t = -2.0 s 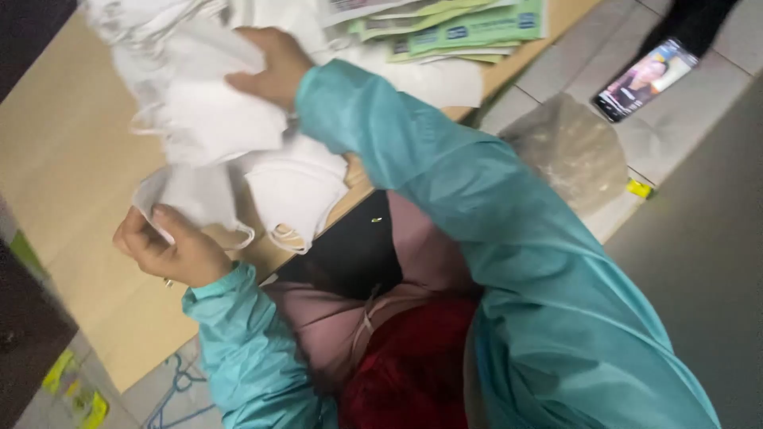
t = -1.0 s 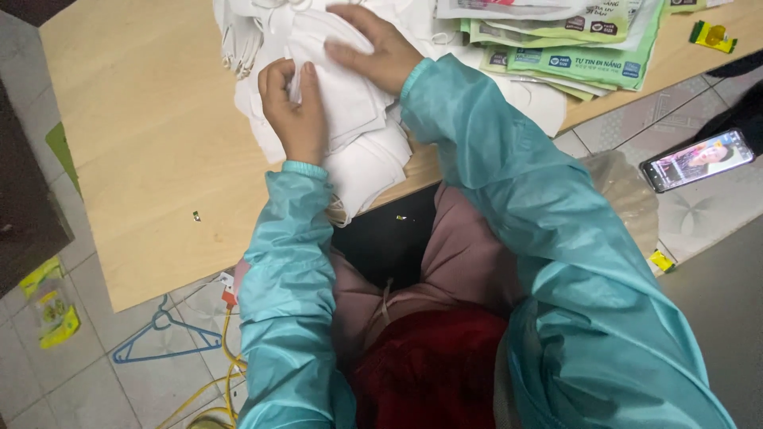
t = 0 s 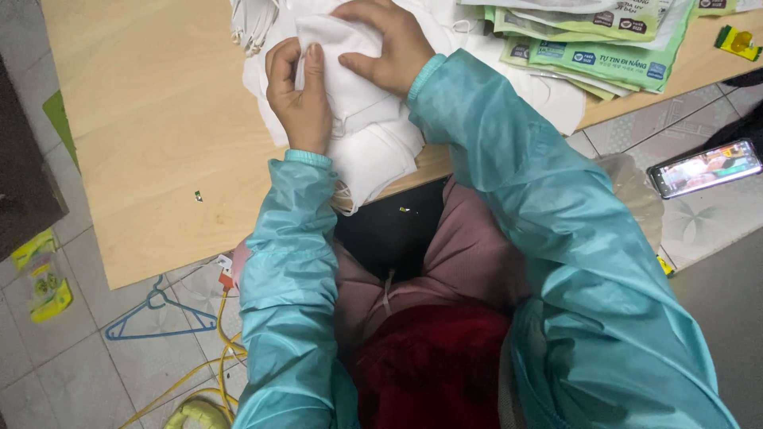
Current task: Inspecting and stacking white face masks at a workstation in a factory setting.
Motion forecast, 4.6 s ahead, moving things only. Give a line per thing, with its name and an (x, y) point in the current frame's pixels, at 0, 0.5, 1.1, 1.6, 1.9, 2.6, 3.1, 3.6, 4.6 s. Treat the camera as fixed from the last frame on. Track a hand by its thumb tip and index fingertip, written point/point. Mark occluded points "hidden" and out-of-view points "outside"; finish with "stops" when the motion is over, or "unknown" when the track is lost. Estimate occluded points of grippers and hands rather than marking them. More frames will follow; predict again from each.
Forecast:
white face mask: (352, 81) (355, 78) (361, 75) (312, 39) (317, 36) (305, 85) (303, 103) (306, 108) (322, 117)
white face mask: (346, 36) (343, 32) (355, 25) (344, 32) (337, 36) (314, 49) (307, 61) (305, 57) (317, 49)
left hand: (312, 49)/(312, 50) (321, 53)/(309, 40) (351, 150)/(324, 124) (329, 141)/(324, 132) (314, 143)/(308, 127) (276, 90)/(269, 82) (265, 86)/(258, 77) (261, 79)/(256, 69) (275, 78)/(276, 74)
right hand: (342, 58)/(335, 13) (348, 47)/(350, 39) (364, 36)/(364, 27) (344, 35)/(344, 29) (345, 34)/(345, 30) (323, 57)/(319, 60) (309, 89)/(305, 85) (314, 93)/(318, 97) (328, 73)/(331, 72)

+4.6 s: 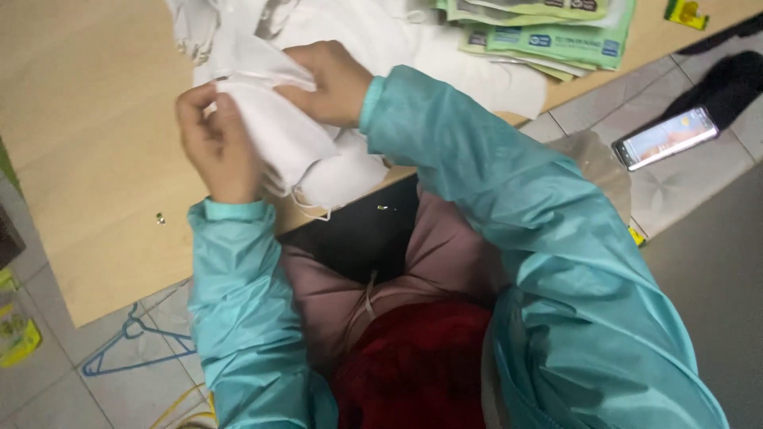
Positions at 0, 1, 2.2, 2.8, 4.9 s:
stack of white face masks: (346, 176) (346, 176) (346, 176) (346, 176) (328, 148)
white face mask: (277, 133) (271, 121) (218, 102) (261, 156) hidden
white face mask: (262, 62) (288, 35) (303, 19) (284, 97) hidden
left hand: (219, 98)/(220, 93) (216, 116)/(216, 108) (168, 107)/(164, 114) (243, 116)/(209, 92) (344, 179)/(338, 148)
right hand: (277, 87)/(281, 85) outside (301, 32)/(303, 29) (284, 87)/(277, 76) unknown

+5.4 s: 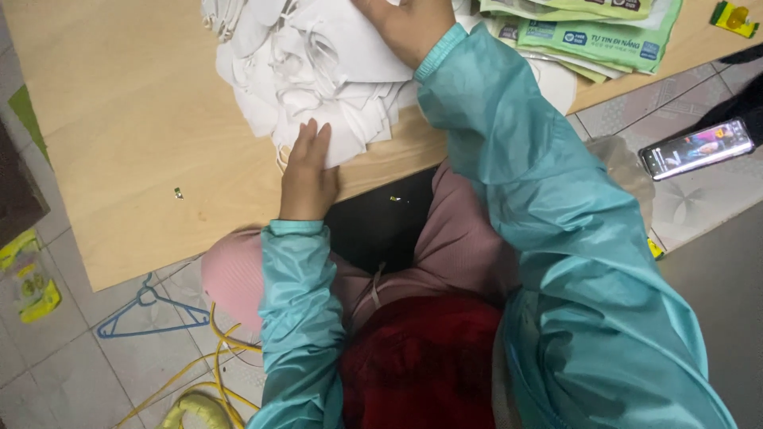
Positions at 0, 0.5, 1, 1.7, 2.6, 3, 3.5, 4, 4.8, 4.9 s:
stack of white face masks: (328, 131) (299, 134) (329, 135) (334, 152) (306, 99) (254, 91) (145, 78) (145, 92) (263, 120) (261, 124)
white face mask: hidden hidden hidden hidden hidden hidden (346, 39) (346, 39) (309, 112) (302, 110)
left hand: (328, 165)/(327, 127) (283, 145)/(277, 141) (327, 124)/(292, 105) (326, 116)/(309, 96) (285, 116)/(273, 87) (203, 99)/(191, 87) (150, 100)/(138, 83) (151, 101)/(142, 83) (267, 115)/(267, 120) (251, 107)/(256, 109)

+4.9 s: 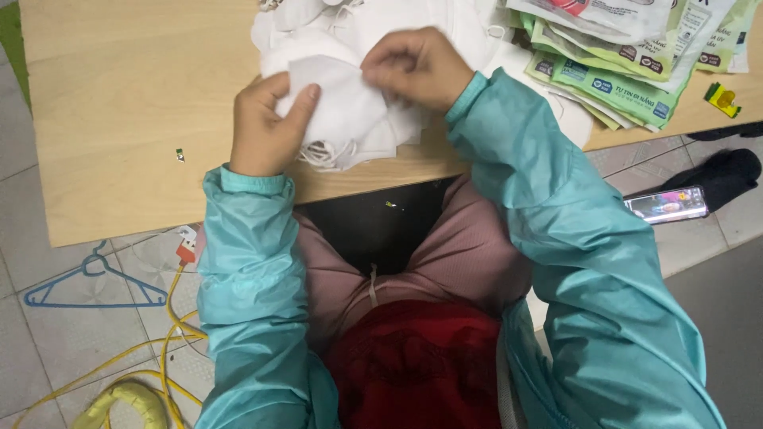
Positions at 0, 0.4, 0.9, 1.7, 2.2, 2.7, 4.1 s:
stack of white face masks: (322, 105) (284, 71) (279, 67) (264, 60) (312, 84) (318, 89) (282, 65)
white face mask: (340, 101) (296, 69) hidden hidden hidden hidden hidden
white face mask: hidden (392, 48) (387, 53) (378, 66) (363, 116) (338, 98) hidden
left hand: (313, 86)/(314, 89) (267, 64)/(261, 68) (255, 66)/(245, 27) (248, 66)/(256, 43) (315, 76)/(322, 73) (301, 72)/(294, 76) (253, 56)/(244, 58)
right hand: (366, 74)/(367, 68) (409, 43)/(436, 24) (417, 37)/(421, 7) (399, 29)/(394, 22) (364, 78)/(364, 69) (378, 45)/(383, 40) (408, 72)/(406, 59)

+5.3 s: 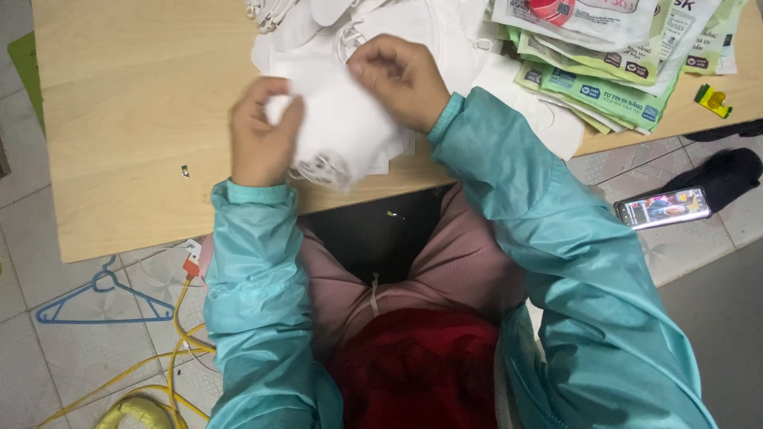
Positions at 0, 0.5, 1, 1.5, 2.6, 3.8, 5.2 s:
stack of white face masks: (334, 119) (242, 69) (234, 71) (271, 79) (309, 101) (319, 103) (341, 116)
white face mask: hidden (406, 52) (362, 71) (394, 48) hidden hidden hidden
left hand: (293, 98)/(290, 92) (202, 79)/(152, 53) (201, 85)/(204, 61) (231, 87)/(238, 62) (281, 83)/(269, 112) (288, 88)/(277, 115) (335, 92)/(335, 80)
right hand: (352, 70)/(352, 70) (358, 136)/(354, 96) (394, 61)/(394, 50) (428, 22)/(434, 30) (379, 53)/(378, 44) (429, 68)/(408, 19) (345, 69)/(341, 67)

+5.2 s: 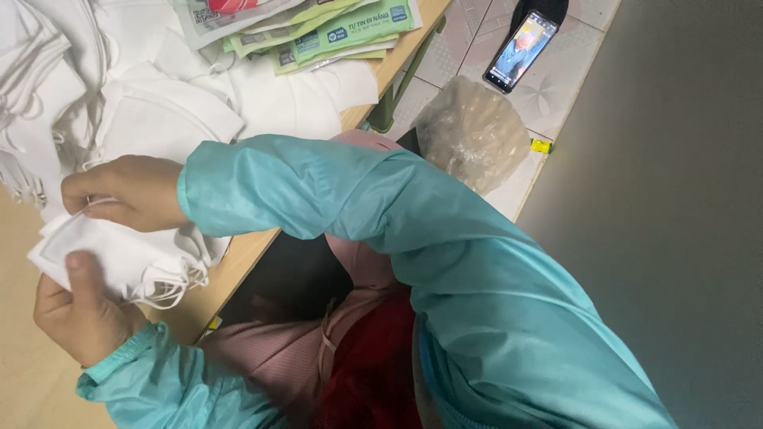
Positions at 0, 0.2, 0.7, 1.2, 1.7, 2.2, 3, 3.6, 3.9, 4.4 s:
stack of white face masks: (119, 253) (118, 249) (117, 240) (31, 287) (36, 268) (44, 265) (32, 287) (65, 284) (95, 261) (52, 262)
white face mask: hidden hidden hidden hidden hidden (135, 224) (80, 184) (65, 229) (88, 250) (59, 255)
left hand: (74, 252)/(78, 233) (80, 246)/(75, 226) (75, 254)/(64, 241) outside (11, 309)/(0, 310) (16, 303)/(12, 298) (6, 303)/(15, 288) (3, 281)/(20, 261) (35, 268)/(44, 252) outside
right hand: (83, 213)/(79, 213) (86, 210)/(80, 201) (108, 189)/(105, 177) (136, 226)/(121, 201) (173, 196)/(133, 199) (156, 195)/(145, 201) (83, 152)/(42, 123) (62, 187)/(42, 179) (86, 210)/(67, 205) (143, 125)/(142, 106)

